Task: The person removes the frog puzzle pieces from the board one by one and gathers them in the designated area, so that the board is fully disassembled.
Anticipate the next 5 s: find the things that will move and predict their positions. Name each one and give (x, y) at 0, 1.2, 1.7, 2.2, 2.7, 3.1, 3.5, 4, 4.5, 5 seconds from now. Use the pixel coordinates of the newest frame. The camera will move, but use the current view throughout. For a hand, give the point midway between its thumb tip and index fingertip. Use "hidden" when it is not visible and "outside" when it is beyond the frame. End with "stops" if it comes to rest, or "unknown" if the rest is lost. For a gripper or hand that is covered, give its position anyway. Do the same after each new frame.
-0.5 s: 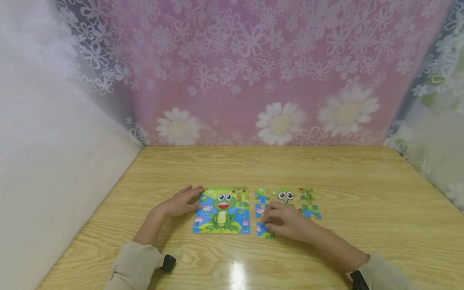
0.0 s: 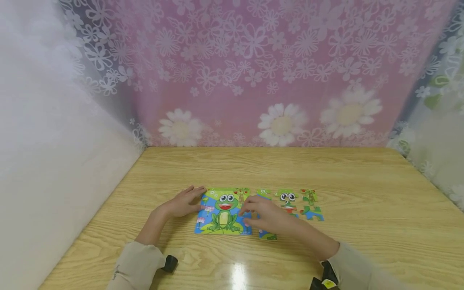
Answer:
frog belly puzzle piece: (224, 226) (225, 224) (225, 223) (226, 220) (242, 217) (264, 217) (281, 219) (294, 225) (292, 231) (292, 231)
right hand: (246, 219) (231, 221) (232, 221) (236, 216) (253, 214) (275, 215) (294, 218) (306, 225) (303, 232) (304, 233)

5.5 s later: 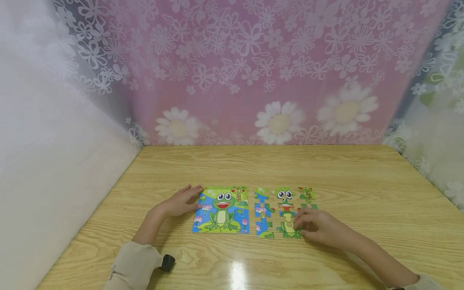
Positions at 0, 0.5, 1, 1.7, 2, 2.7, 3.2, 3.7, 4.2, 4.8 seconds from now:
blue corner puzzle piece with lotus bud: (241, 226) (241, 226) (241, 226) (240, 225) (240, 224) (240, 222) (240, 222) (241, 222) (243, 218) (278, 217)
right hand: (302, 232) (300, 229) (269, 219) (243, 223) (243, 224) (241, 221) (242, 222) (243, 221) (251, 215) (286, 215)

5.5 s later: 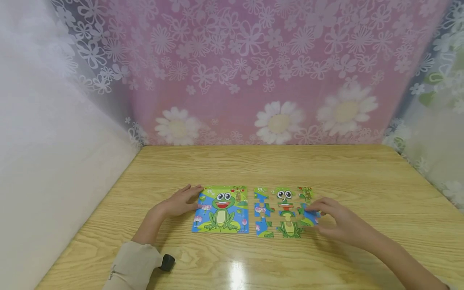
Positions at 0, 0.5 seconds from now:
blue corner puzzle piece with lotus bud: (310, 217) (315, 229)
right hand: (314, 218) (321, 232)

